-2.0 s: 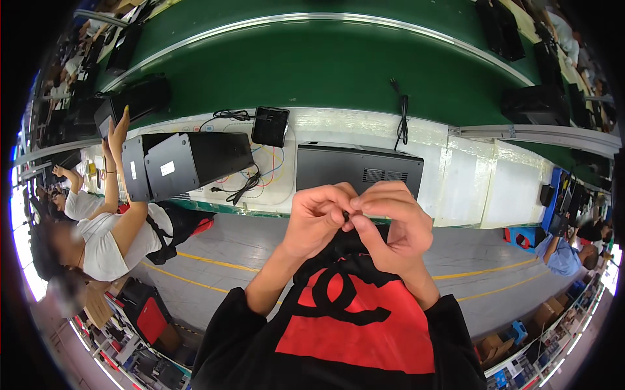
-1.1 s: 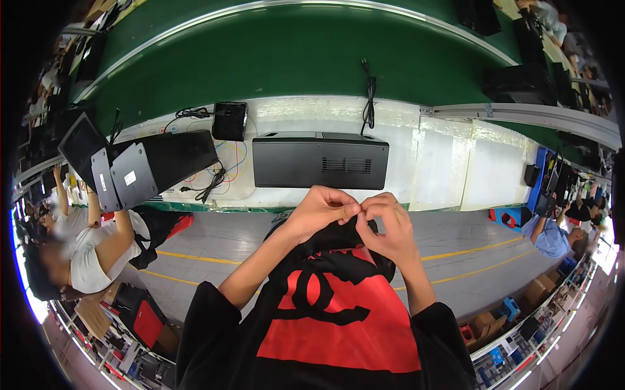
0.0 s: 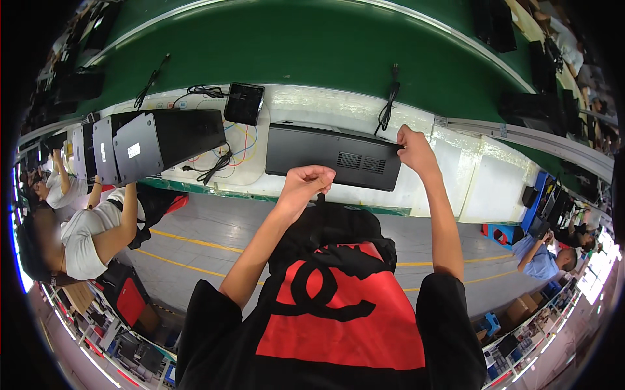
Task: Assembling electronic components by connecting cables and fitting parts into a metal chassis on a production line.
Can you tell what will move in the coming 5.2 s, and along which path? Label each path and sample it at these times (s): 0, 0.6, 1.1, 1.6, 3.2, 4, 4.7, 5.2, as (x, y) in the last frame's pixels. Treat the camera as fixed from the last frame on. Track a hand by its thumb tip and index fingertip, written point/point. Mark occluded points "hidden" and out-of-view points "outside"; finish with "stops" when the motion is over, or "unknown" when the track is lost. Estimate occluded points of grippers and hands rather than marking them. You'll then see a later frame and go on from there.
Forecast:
black vented chassis with power cord: (334, 156) (334, 156) (334, 156) (334, 156) (334, 156) (334, 156) (331, 157) (345, 148)
left hand: (331, 175)/(334, 176) (325, 174)/(328, 175) (316, 169)/(323, 168) (310, 188)/(316, 178) (308, 162)/(315, 163) (283, 159)/(293, 159) (290, 181)/(274, 150) (276, 148)/(273, 139)
right hand: (405, 152)/(403, 141) (406, 154)/(402, 152) (404, 149)/(405, 141) (396, 148)/(399, 142) (337, 159)/(340, 159) (347, 135)/(346, 126) (397, 135)/(384, 137) (434, 127)/(419, 122)

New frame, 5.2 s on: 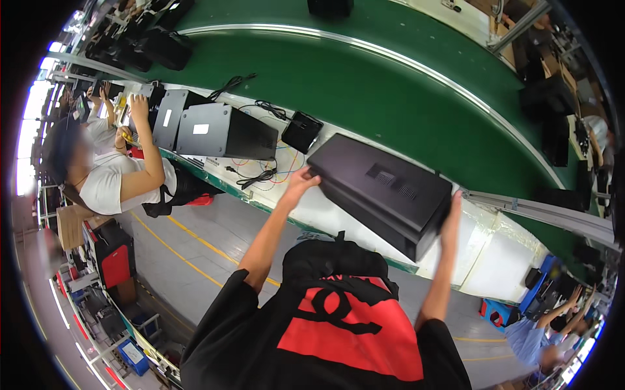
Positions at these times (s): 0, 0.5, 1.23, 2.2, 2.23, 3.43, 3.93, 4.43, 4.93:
black vented chassis with power cord: (379, 193) (444, 106) (479, 111) (489, 117) stops
black vented chassis with power cord: (227, 134) (227, 134) (225, 129) (329, 129) (344, 129) (499, 255) stops
black vented chassis with power cord: (173, 117) (173, 117) (173, 117) (173, 117) (173, 117) (173, 117) (173, 117) (201, 121) (208, 85)
left hand: (320, 178)/(319, 171) (263, 157)/(271, 150) (196, 136)/(203, 128) (243, 162)/(303, 131) (276, 159)/(336, 135) (517, 257)/(512, 250) (212, 121)/(219, 114) (169, 119)/(180, 109) (163, 81)/(180, 69)
right hand: (456, 192)/(445, 187) (485, 89)/(479, 93) (508, 117)/(503, 113) (383, 203)/(375, 202) (396, 206)/(390, 204) (482, 269)/(475, 265) (482, 273)/(478, 272) (208, 354)/(184, 320) (146, 305)/(167, 286)

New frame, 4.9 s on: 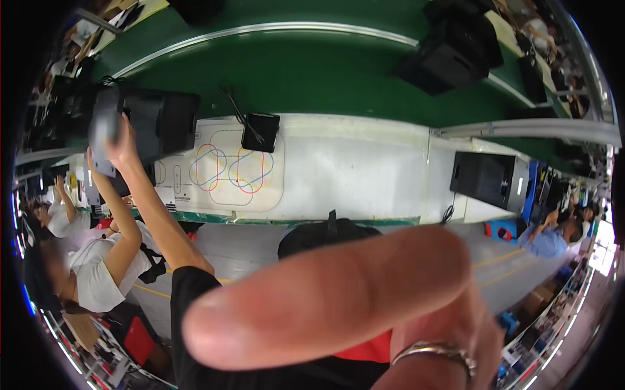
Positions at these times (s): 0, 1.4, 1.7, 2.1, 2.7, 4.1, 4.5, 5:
black vented chassis with power cord: (148, 125) (451, 96) (475, 136) (476, 161) (428, 144) (348, 174) (349, 171) (354, 172)
left hand: (103, 141)/(115, 121) (401, 39)/(429, 56) (430, 89)/(449, 101) (440, 113)/(454, 121) (422, 148)/(436, 148) (290, 187)/(294, 183) (291, 187)/(296, 183) (292, 166)/(294, 163)
right hand: outside (550, 326)/(566, 320) (545, 330)/(555, 324) (470, 240)/(458, 225) (441, 179)/(413, 161) (447, 197)/(438, 186) (365, 140)/(384, 140) (417, 156)/(409, 158)

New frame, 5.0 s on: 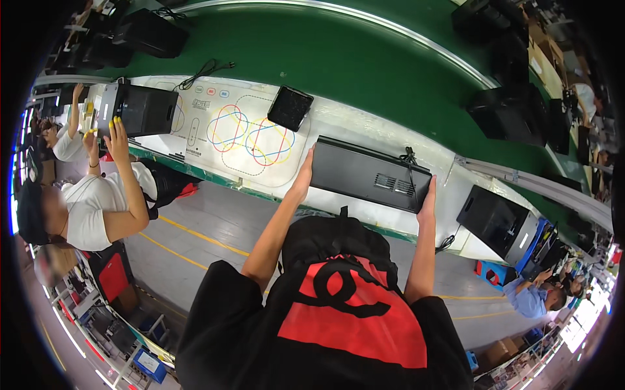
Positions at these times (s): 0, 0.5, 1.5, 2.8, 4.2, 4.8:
black vented chassis with power cord: (371, 175) (380, 152) stops
left hand: (311, 151)/(313, 148) (307, 120)/(313, 124) (288, 107)/(282, 106) (377, 205)/(380, 217) unknown
right hand: (436, 176)/(428, 175) (440, 171)/(433, 169) (423, 237)/(427, 232) (386, 219)/(406, 219) (420, 192)/(422, 188) (418, 188)/(427, 186)

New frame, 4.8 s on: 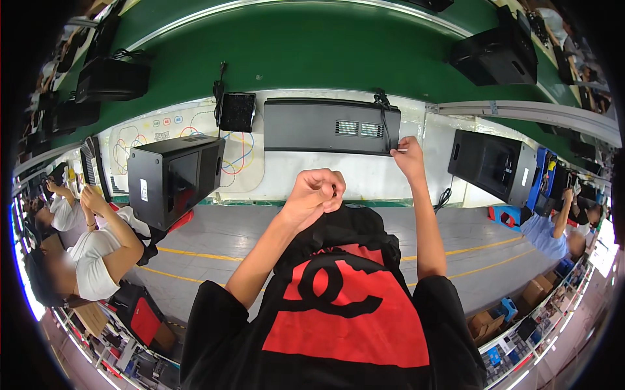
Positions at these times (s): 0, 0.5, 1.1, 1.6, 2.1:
left hand: (330, 184)/(340, 188) (342, 207)/(350, 213) (354, 202)/(360, 211) (333, 186)/(340, 193) (329, 182)/(335, 189)
right hand: (392, 151)/(401, 145) (358, 216)/(364, 214) (368, 211)/(373, 212) (385, 155)/(384, 153) (387, 156)/(384, 153)

